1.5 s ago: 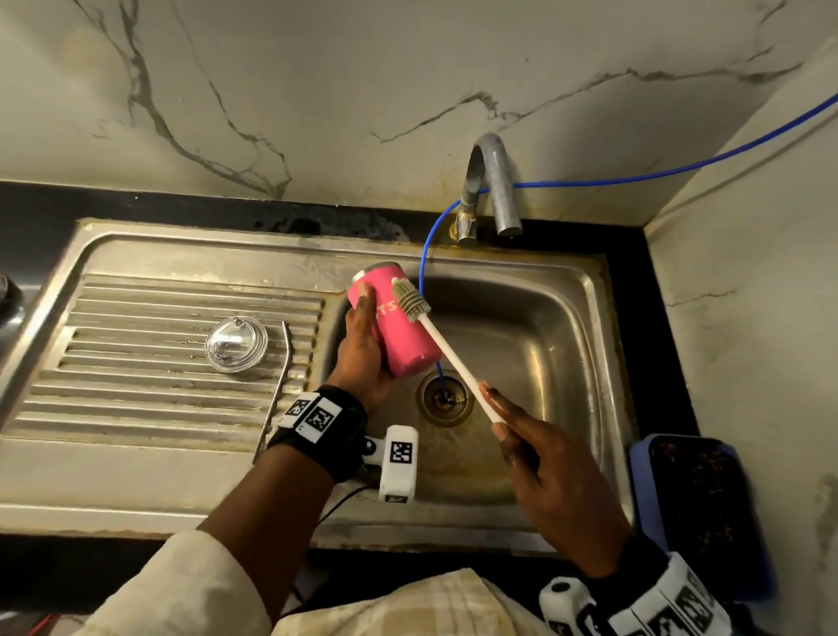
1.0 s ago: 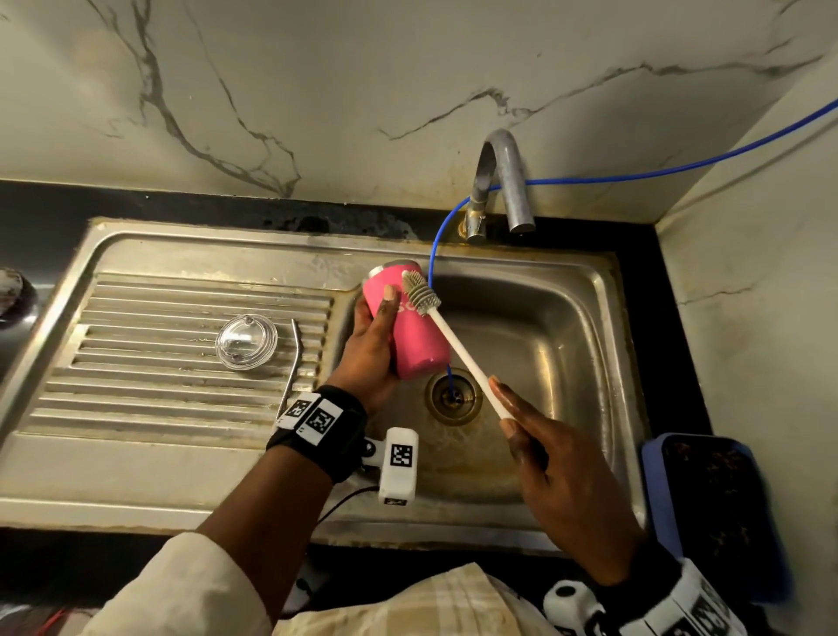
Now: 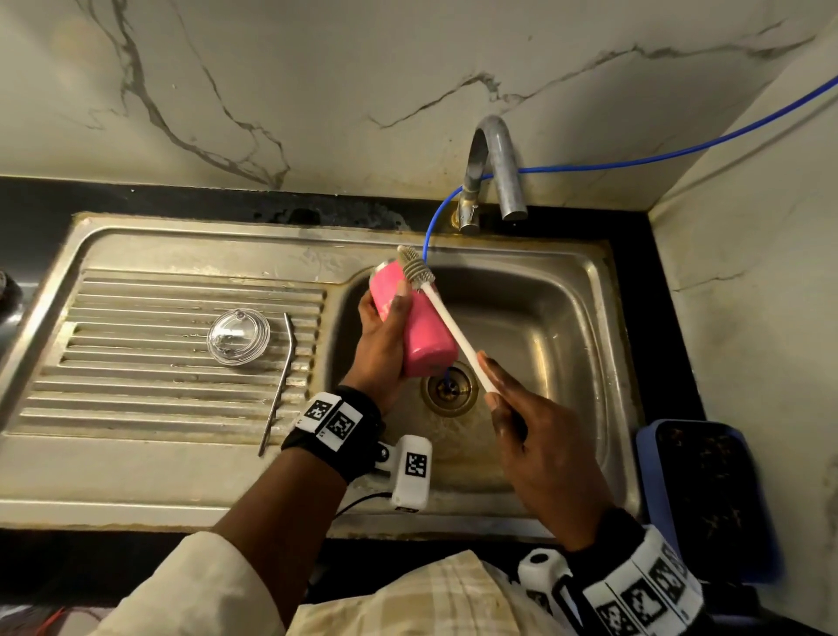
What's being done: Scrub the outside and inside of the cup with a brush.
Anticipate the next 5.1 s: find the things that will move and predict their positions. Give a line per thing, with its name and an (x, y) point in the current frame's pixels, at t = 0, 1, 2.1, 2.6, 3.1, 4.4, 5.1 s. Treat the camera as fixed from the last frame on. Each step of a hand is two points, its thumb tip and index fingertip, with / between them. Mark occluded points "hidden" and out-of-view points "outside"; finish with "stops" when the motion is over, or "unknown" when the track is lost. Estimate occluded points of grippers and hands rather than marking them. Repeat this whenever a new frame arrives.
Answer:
white long-handled bottle brush: (460, 338) (459, 340) (462, 352) (465, 348) (476, 336) (472, 332) (469, 349)
left hand: (407, 288)/(389, 287) (438, 335)/(405, 296) (403, 306)/(386, 273) (408, 312)/(387, 276) (424, 318)/(404, 278) (424, 326)/(404, 285) (425, 329)/(398, 285)
right hand: (492, 402)/(488, 352) (491, 398)/(484, 347) (497, 416)/(492, 364) (500, 413)/(495, 364) (507, 406)/(505, 355) (499, 397)/(500, 347) (502, 420)/(501, 367)

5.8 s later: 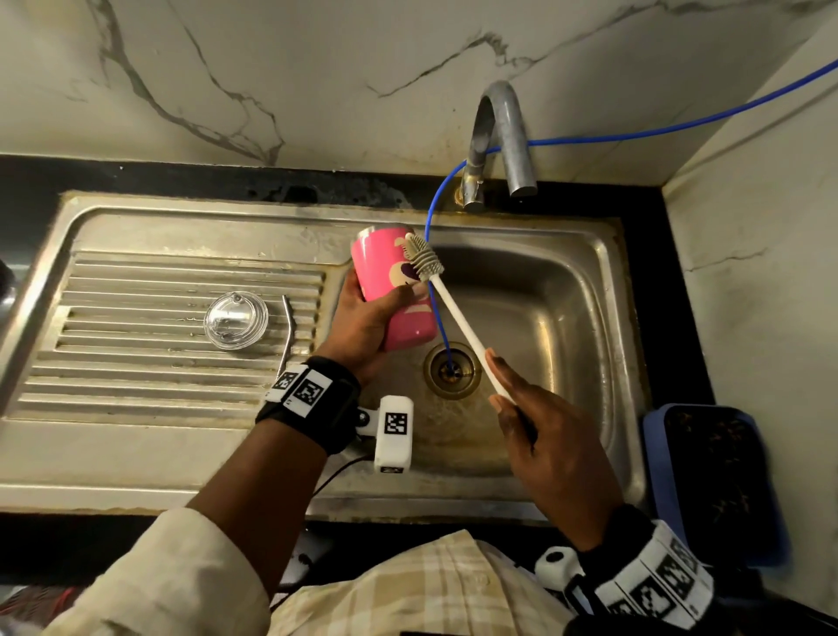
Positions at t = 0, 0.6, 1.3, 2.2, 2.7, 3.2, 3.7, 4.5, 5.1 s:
pink cup with bear print: (393, 287) (408, 296) (391, 288) (394, 295) (403, 300) (396, 294) (385, 291) (387, 290) (403, 293)
white long-handled bottle brush: (467, 328) (467, 318) (460, 337) (458, 328) (456, 317) (451, 314) (445, 325) (444, 327) (440, 309)
left hand: (421, 295)/(399, 264) (435, 305)/(402, 281) (413, 294)/(377, 275) (402, 296)/(386, 272) (423, 311)/(397, 279) (412, 298)/(391, 276) (412, 304)/(396, 275) (408, 293)/(380, 276) (420, 301)/(408, 281)
right hand: (501, 401)/(501, 349) (496, 387)/(497, 336) (492, 405)/(488, 353) (489, 395)/(487, 345) (489, 386)/(487, 335) (481, 383)/(480, 336) (481, 396)/(478, 345) (482, 397)/(477, 344) (477, 375)/(475, 323)

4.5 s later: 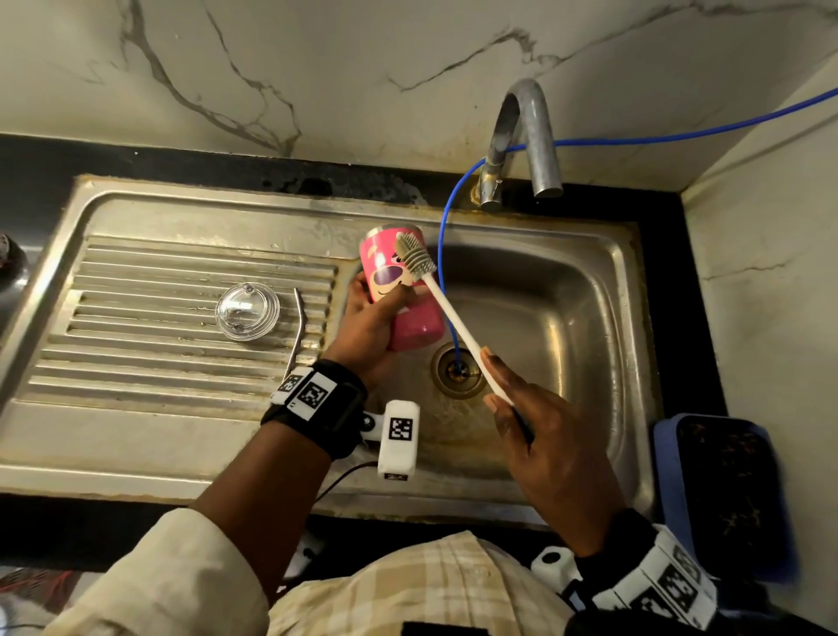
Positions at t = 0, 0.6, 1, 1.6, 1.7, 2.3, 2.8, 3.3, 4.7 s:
pink cup with bear print: (402, 287) (419, 291) (419, 289) (410, 288) (426, 294) (406, 293) (415, 297) (419, 299) (408, 295)
white long-handled bottle brush: (461, 328) (457, 309) (464, 311) (473, 330) (474, 313) (478, 337) (477, 329) (473, 321) (473, 336)
left hand: (425, 291)/(395, 273) (437, 301)/(423, 279) (431, 299)/(423, 271) (425, 287)/(403, 263) (444, 303)/(414, 270) (422, 294)/(396, 270) (446, 309)/(398, 267) (444, 316)/(403, 269) (418, 301)/(389, 267)
right hand: (497, 400)/(493, 347) (493, 378)/(493, 325) (502, 382)/(503, 328) (506, 404)/(507, 348) (507, 390)/(511, 334) (510, 409)/(510, 354) (506, 402)/(506, 347) (503, 389)/(503, 337) (500, 407)/(498, 357)

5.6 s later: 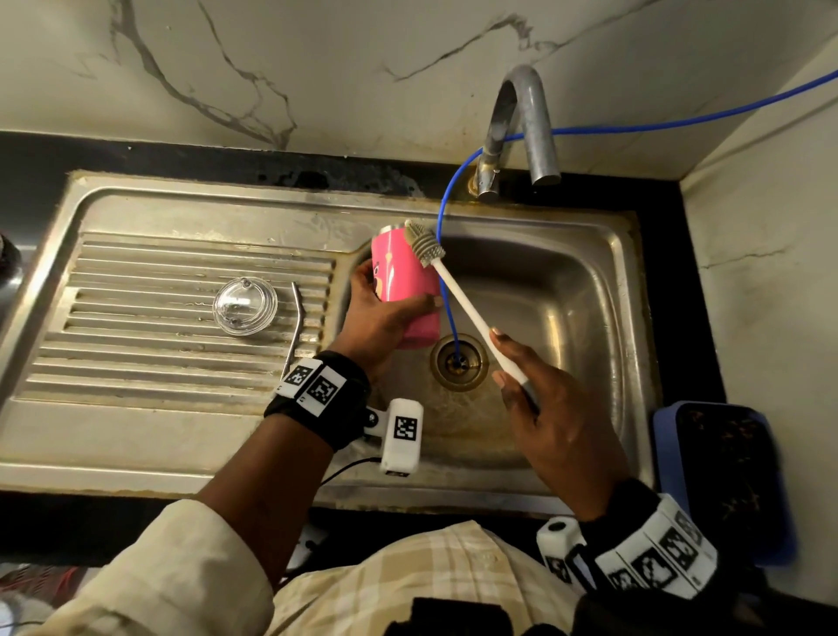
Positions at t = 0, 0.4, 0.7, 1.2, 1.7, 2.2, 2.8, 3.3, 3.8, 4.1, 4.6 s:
pink cup with bear print: (406, 285) (393, 274) (399, 271) (398, 275) (413, 282) (420, 287) (414, 280) (432, 293) (427, 294) (439, 298) (425, 282)
white long-handled bottle brush: (473, 315) (473, 318) (477, 318) (476, 318) (484, 312) (486, 306) (479, 321) (483, 310) (486, 316) stops
left hand: (438, 301)/(386, 260) (423, 282)/(382, 259) (423, 280)/(384, 256) (424, 281)/(382, 259) (440, 291)/(409, 262) (442, 295)/(405, 263) (424, 279)/(395, 247) (448, 292)/(410, 252) (453, 294)/(404, 255) (462, 301)/(419, 262) (449, 276)/(405, 258)
right hand: (499, 380)/(496, 329) (498, 381)/(496, 333) (503, 384)/(501, 335) (499, 387)/(498, 334) (507, 378)/(506, 327) (507, 375)/(508, 324) (506, 392)/(503, 341) (506, 381)/(507, 328) (511, 389)/(512, 335) stops

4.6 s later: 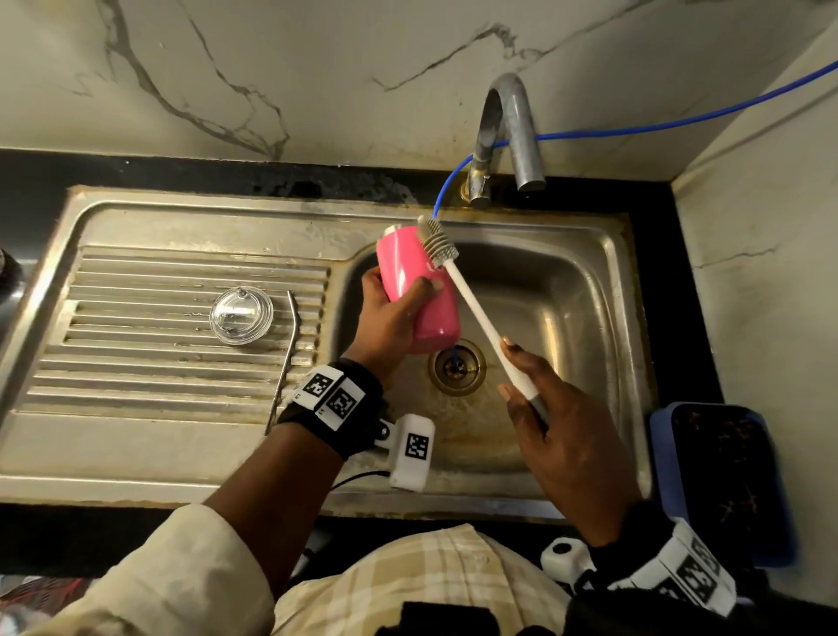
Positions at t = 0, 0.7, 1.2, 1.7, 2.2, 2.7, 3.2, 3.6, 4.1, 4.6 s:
pink cup with bear print: (418, 288) (421, 289) (416, 295) (395, 284) (391, 280) (408, 290) (412, 292) (411, 292) (407, 284) (401, 281)
white long-handled bottle brush: (482, 317) (482, 316) (470, 321) (460, 324) (462, 334) (461, 325) (464, 313) (467, 312) (471, 309) (469, 325)
left hand: (440, 282)/(398, 265) (431, 283)/(400, 269) (421, 285)/(405, 273) (380, 236)/(383, 255) (367, 245)/(380, 258) (379, 260)/(414, 269) (383, 258)/(421, 269) (378, 253)/(417, 266) (390, 242)/(398, 252) (372, 237)/(398, 253)
right hand: (507, 393)/(508, 342) (504, 389)/(505, 339) (497, 394)/(496, 338) (485, 399)/(486, 346) (487, 408)/(485, 355) (488, 399)/(489, 347) (491, 385)/(493, 337) (492, 387)/(493, 338) (495, 388)/(497, 336) (494, 402)/(496, 351)

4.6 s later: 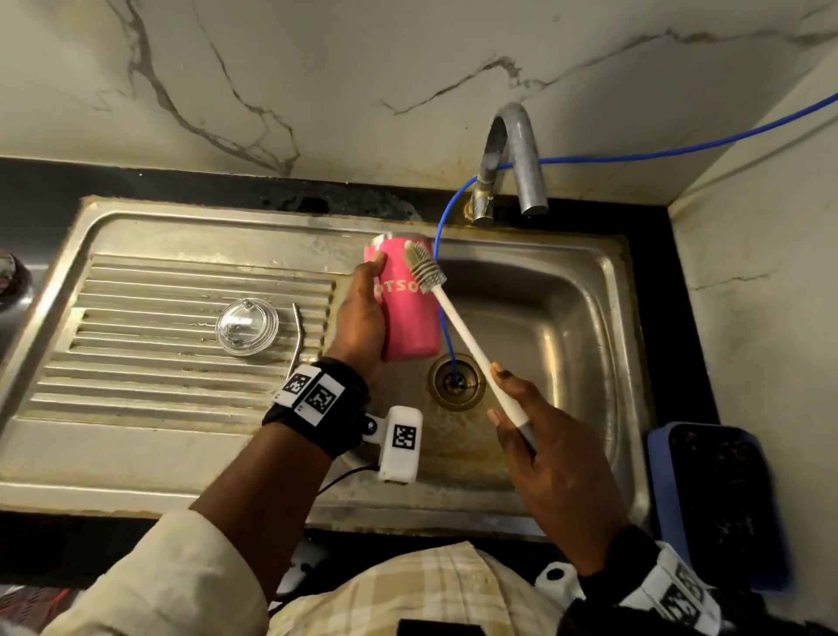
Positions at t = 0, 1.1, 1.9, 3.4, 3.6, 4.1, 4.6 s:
pink cup with bear print: (406, 298) (412, 298) (408, 299) (406, 294) (405, 293) (383, 279) (390, 283)
white long-handled bottle brush: (471, 342) (467, 328) (470, 330) (476, 329) (476, 335) (491, 339) (472, 359)
left hand: (379, 255)/(403, 271) (369, 252)/(404, 267) (366, 266)/(406, 279) (395, 259)/(405, 263) (386, 261)/(408, 265) (351, 239)/(395, 253) (373, 245)/(371, 254)
right hand: (495, 419)/(497, 368) (492, 403)/(493, 353) (493, 408)/(496, 357) (498, 404)/(504, 358) (497, 412)/(504, 364) (504, 413)/(517, 358) (504, 434)/(500, 372)

